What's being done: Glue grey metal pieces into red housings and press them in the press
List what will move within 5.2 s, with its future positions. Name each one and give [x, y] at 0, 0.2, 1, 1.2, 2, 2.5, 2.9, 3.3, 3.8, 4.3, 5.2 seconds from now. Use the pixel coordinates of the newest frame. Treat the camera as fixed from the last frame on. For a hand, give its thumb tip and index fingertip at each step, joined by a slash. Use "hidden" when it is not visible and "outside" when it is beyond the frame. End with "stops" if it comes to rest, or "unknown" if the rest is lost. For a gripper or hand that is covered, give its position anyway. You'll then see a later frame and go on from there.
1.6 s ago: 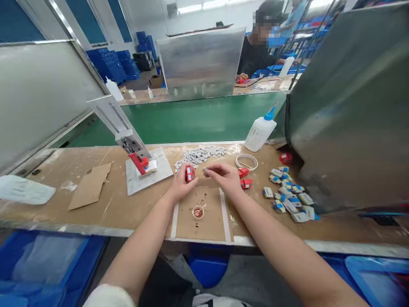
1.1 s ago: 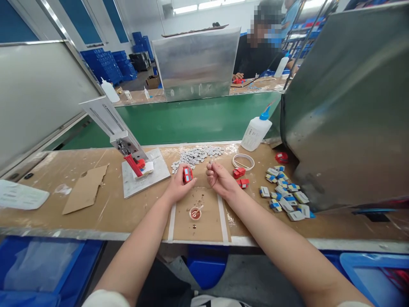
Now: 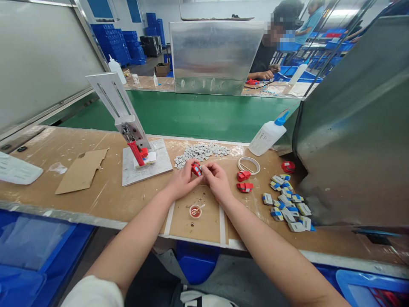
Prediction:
red plastic housing: [196, 169] [196, 169] [192, 169] [193, 169] [194, 174] [192, 168] [193, 173] [197, 177] stops
thin glue applicator stick: [200, 208] [200, 208] [200, 208] [200, 208] [200, 208] [200, 208] [198, 207] [209, 191] [208, 179] [208, 180] [200, 207]
left hand: [202, 177]/[197, 164] [201, 176]/[197, 164] [192, 173]/[193, 167] [193, 173]/[194, 167] [196, 178]/[195, 172] [193, 169]/[196, 164] [199, 181]/[200, 166] [205, 189]/[204, 174] stops
right hand: [202, 166]/[203, 169] [202, 166]/[203, 168] [198, 173]/[198, 176] [197, 174]/[197, 176] [197, 178]/[198, 183] [199, 200]/[212, 205] [197, 206]/[207, 213] [212, 186]/[224, 196] [210, 176]/[220, 185] [212, 177]/[222, 188] [200, 205]/[214, 209]

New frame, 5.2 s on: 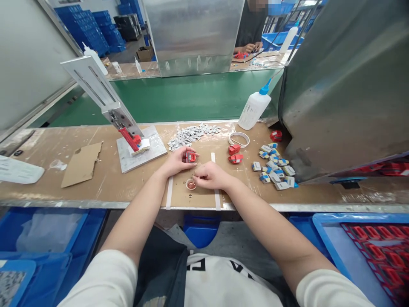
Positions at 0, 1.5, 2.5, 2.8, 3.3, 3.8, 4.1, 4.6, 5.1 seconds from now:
red plastic housing: [190, 157] [192, 158] [187, 151] [186, 148] [184, 151] [183, 150] [177, 147] [167, 146] [170, 146]
thin glue applicator stick: [194, 180] [199, 157] [195, 183] stops
grey, blue and yellow block: [256, 166] [256, 166] [255, 164] [255, 163] [198, 150] [189, 147] [179, 144] [169, 143] [171, 142]
left hand: [198, 166]/[195, 154] [199, 166]/[196, 155] [197, 156]/[192, 146] [196, 154]/[191, 144] [195, 160]/[191, 149] [195, 156]/[187, 147] [188, 150]/[181, 145] [176, 147]/[170, 141] [179, 152]/[171, 145]
right hand: [194, 178]/[207, 179] [203, 153]/[214, 160] [224, 161]/[227, 159] [252, 167]/[253, 161] [197, 157]/[194, 147] [195, 153]/[184, 143] [188, 154]/[175, 138] [182, 147]/[166, 134] [160, 127]/[165, 132]

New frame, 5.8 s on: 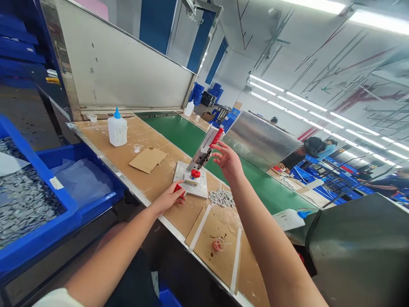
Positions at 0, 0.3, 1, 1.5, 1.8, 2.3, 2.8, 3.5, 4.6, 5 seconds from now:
red plastic housing: [178, 189] [175, 184] [195, 172] [196, 172] [195, 173] [196, 173] [195, 173] hidden hidden hidden
red plastic housing: [196, 173] [195, 174] [235, 184] [247, 187] [253, 188] stops
red plastic housing: [257, 248] [257, 248] [257, 248] [257, 248] hidden hidden hidden [254, 239] [226, 212] [230, 205]
red press lever: [217, 136] [217, 137] [217, 137] [216, 137] [215, 158] [206, 170] [202, 171] stops
left hand: [186, 189]/[183, 182] [178, 176]/[178, 179] [199, 176]/[195, 171] [202, 176]/[195, 172] [202, 176]/[195, 173] [200, 177]/[197, 174] [196, 180]/[196, 174] [241, 213]/[237, 211] [230, 220]/[233, 214] [236, 213]/[235, 203]
right hand: [222, 150]/[220, 143] [195, 178]/[198, 171] [235, 179]/[237, 177] [219, 130]/[217, 124] [211, 161]/[211, 154] [203, 186]/[197, 184] [199, 187]/[193, 183] [253, 239]/[254, 236] [231, 242]/[241, 252] [234, 240]/[243, 251]

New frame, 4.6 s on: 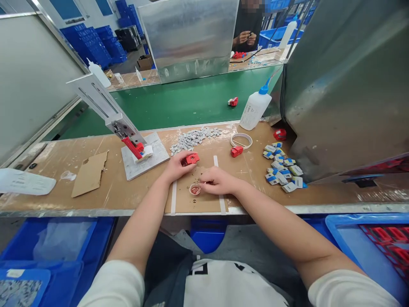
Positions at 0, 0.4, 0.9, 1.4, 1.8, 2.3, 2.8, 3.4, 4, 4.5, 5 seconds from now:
red plastic housing: [192, 159] [188, 150] [186, 151] [194, 159] [195, 161] [195, 161] [185, 151] [189, 155] stops
thin glue applicator stick: [199, 185] [199, 183] [199, 183] [206, 167] [204, 159] [202, 172] [198, 185] stops
small grey metal piece: hidden hidden hidden hidden hidden hidden [204, 141] [196, 152] [196, 154] [193, 151] hidden
left hand: [195, 165]/[196, 155] [190, 157]/[189, 145] [187, 154]/[186, 145] [198, 167]/[195, 151] [199, 171]/[198, 156] [199, 170]/[198, 156] [192, 158]/[187, 146] [195, 163]/[193, 149] [195, 162]/[193, 149] [192, 155]/[191, 147] [191, 156]/[194, 146]
right hand: [198, 186]/[212, 185] [198, 183]/[212, 184] [198, 181]/[213, 182] [208, 159]/[219, 168] [206, 154]/[216, 162] [203, 165]/[214, 171] [202, 142]/[204, 144] [196, 153]/[197, 155] [196, 153]/[194, 156] [194, 151]/[197, 154] [193, 156]/[196, 162]

